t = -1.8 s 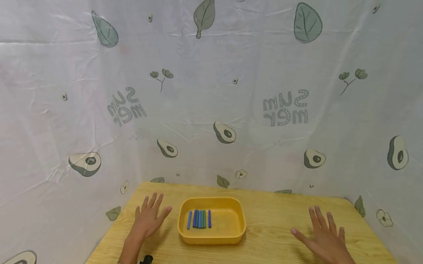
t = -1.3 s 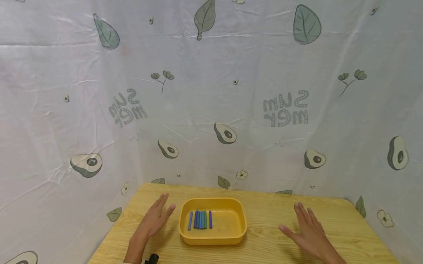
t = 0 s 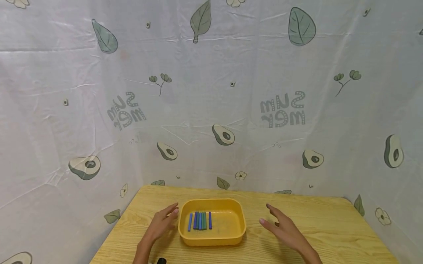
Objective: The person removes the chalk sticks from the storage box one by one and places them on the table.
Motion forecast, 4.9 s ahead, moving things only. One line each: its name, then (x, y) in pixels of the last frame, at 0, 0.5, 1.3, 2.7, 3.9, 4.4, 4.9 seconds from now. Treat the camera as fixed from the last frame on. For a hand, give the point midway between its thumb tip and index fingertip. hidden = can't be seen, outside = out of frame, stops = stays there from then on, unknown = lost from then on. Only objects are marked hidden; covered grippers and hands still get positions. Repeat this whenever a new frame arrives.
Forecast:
right hand: (267, 211) (259, 211) (248, 210) (237, 208) (226, 211) (223, 212) (221, 212)

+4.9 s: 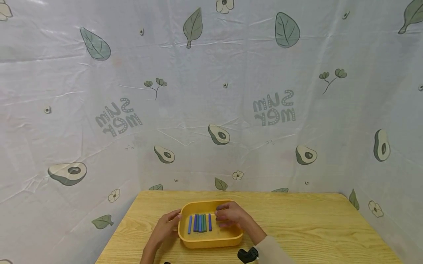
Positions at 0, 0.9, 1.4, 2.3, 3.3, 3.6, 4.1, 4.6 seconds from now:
dark blue chalk stick: (210, 222) (210, 222) (210, 222) (210, 221) (216, 212) (217, 211) (218, 209) (225, 207)
right hand: (220, 212) (216, 214) (213, 217) (213, 218) (220, 210) (220, 208) (221, 206) (228, 204)

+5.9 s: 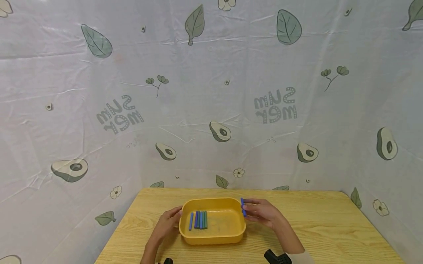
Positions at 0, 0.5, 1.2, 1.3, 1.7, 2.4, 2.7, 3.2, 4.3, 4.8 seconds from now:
dark blue chalk stick: (243, 208) (250, 211) (258, 216) (259, 218) (262, 220) (266, 227) (266, 229) stops
right hand: (246, 204) (252, 207) (260, 214) (261, 215) (264, 217) (269, 222) (268, 225) (269, 227) (267, 219) (260, 211)

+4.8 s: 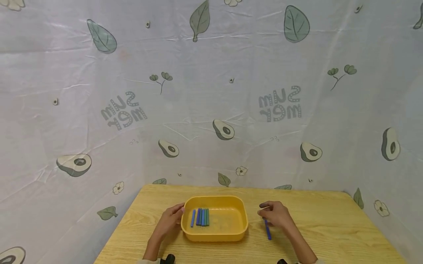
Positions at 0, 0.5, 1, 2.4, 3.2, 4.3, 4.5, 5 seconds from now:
right hand: (262, 210) (257, 207) (251, 205) (237, 201) (233, 202) (224, 205) (221, 206) (217, 209)

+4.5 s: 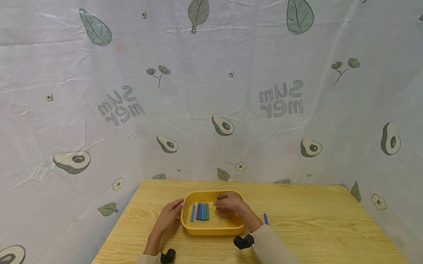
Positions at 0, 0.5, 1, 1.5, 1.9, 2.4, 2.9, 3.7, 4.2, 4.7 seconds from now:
green chalk stick: (208, 212) (208, 212) (208, 212) (208, 212) (208, 213) (209, 213) (219, 206) (235, 202) (243, 202) (252, 205)
right hand: (220, 201) (216, 204) (212, 206) (210, 209) (211, 210) (213, 208) (222, 203) (238, 198) (247, 199) (257, 201)

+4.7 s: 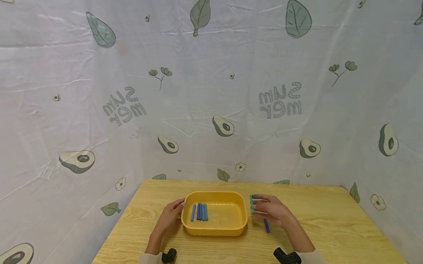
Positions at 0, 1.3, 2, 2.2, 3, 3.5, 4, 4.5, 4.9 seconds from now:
green chalk stick: (252, 205) (267, 215) (268, 220) stops
right hand: (257, 201) (273, 212) (273, 217) (272, 218) (273, 218) (269, 208) (263, 201) (254, 200) (252, 198)

